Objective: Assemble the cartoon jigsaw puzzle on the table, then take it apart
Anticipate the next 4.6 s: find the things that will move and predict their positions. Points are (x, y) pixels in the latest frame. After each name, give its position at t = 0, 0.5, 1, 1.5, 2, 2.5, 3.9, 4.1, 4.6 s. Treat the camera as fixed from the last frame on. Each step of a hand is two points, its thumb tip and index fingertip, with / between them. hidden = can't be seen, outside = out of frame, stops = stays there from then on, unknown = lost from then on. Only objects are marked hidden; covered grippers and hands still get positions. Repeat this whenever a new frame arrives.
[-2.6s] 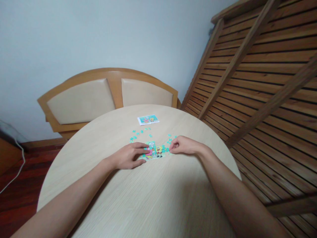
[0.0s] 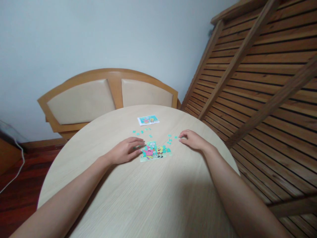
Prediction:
small turquoise puzzle piece: (169, 143) (170, 143) (168, 147) stops
small turquoise puzzle piece: hidden hidden hidden hidden hidden hidden (134, 145) (134, 146) (140, 147)
left hand: (142, 152)/(147, 145) (146, 157)/(153, 152) (146, 157)/(153, 151) (146, 157)/(153, 152) (146, 157)/(152, 151) (146, 157)/(153, 151) (135, 147)/(135, 145) (134, 147)/(135, 147) (140, 148)/(141, 147)
right hand: (179, 140)/(179, 139) (171, 144)/(169, 145) (169, 149)/(170, 149) (170, 152)/(169, 151) (172, 155)/(169, 151) (170, 154)/(167, 152) (166, 150)/(163, 149) stops

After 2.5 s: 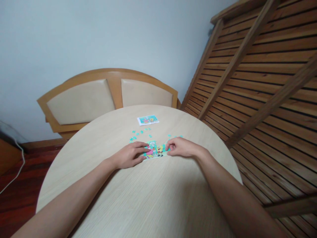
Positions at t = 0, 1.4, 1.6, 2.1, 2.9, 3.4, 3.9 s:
small turquoise puzzle piece: hidden (133, 145) (133, 147) (139, 148) hidden hidden hidden
left hand: (145, 157)/(152, 152) (134, 147)/(134, 145) (133, 148)/(135, 147) (140, 148)/(141, 148) (139, 145)/(140, 141) (138, 145)/(138, 140) (143, 149)/(148, 140)
right hand: (169, 154)/(167, 153) (166, 151)/(162, 150) (166, 151)/(162, 150) (166, 152)/(162, 150) (174, 144)/(170, 140) (177, 139)/(174, 138) (157, 144)/(151, 137)

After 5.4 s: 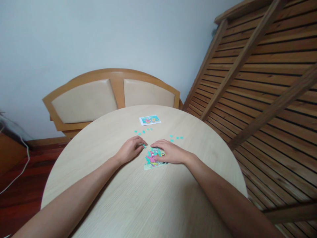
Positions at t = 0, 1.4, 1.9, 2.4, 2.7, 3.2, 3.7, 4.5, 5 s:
left hand: (143, 146)/(147, 146) (145, 150)/(149, 152) (147, 151)/(149, 151) (148, 153)/(149, 152) (148, 153)/(149, 151) (150, 160)/(152, 152) (148, 160)/(153, 150) unknown
right hand: (154, 160)/(150, 148) (154, 160)/(150, 150) (154, 160)/(150, 151) (153, 160)/(149, 151) (171, 138)/(166, 137) (177, 137)/(174, 137) (174, 140)/(172, 139) (173, 147)/(170, 145) (166, 146)/(165, 146)

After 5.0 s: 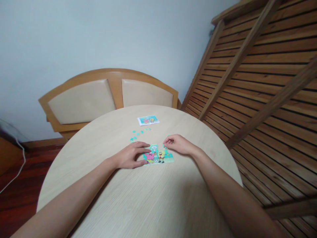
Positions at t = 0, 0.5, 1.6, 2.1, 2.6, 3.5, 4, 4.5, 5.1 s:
small turquoise puzzle piece: hidden hidden hidden (175, 138) (176, 140) (171, 143) (160, 148) stops
right hand: (164, 146)/(163, 146) (162, 146)/(163, 147) (171, 140)/(170, 141) (176, 138)/(176, 137) (175, 142)/(175, 140) (172, 143)/(172, 144) (160, 148)/(159, 148) stops

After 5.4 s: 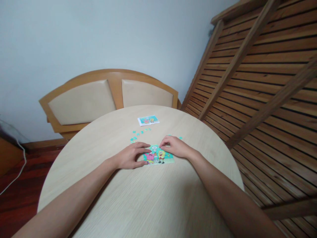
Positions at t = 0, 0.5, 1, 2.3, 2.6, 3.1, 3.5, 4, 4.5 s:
small turquoise puzzle piece: hidden (170, 141) (170, 141) (167, 146) (167, 146) (164, 147) (160, 147) (152, 145) (148, 149)
left hand: (147, 164)/(152, 153) (146, 164)/(152, 153) (147, 164)/(152, 153) (147, 162)/(154, 156) (147, 162)/(154, 156) (147, 161)/(154, 156) (147, 161)/(154, 156) (150, 150)/(152, 149) (146, 148)/(149, 149)
right hand: (161, 148)/(159, 149) (179, 138)/(176, 136) (174, 137)/(169, 133) (168, 145)/(164, 145) (169, 147)/(167, 145) (165, 145)/(162, 147) (161, 146)/(158, 147) (155, 147)/(151, 144) (151, 158)/(148, 148)

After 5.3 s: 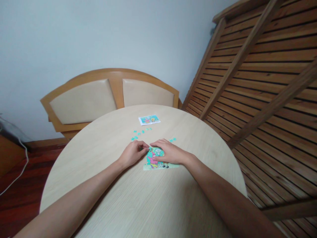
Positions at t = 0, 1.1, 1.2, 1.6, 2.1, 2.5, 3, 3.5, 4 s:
small turquoise puzzle piece: (149, 149) (146, 147) (145, 148) (145, 152) (145, 154) (145, 156) (145, 153) stops
left hand: (149, 148)/(150, 150) (145, 145)/(145, 147) (144, 146)/(145, 146) (145, 147)/(147, 150) (144, 155)/(146, 154) (144, 157)/(146, 156) (146, 154)/(146, 153) (146, 152)/(147, 150) (140, 148)/(142, 144)

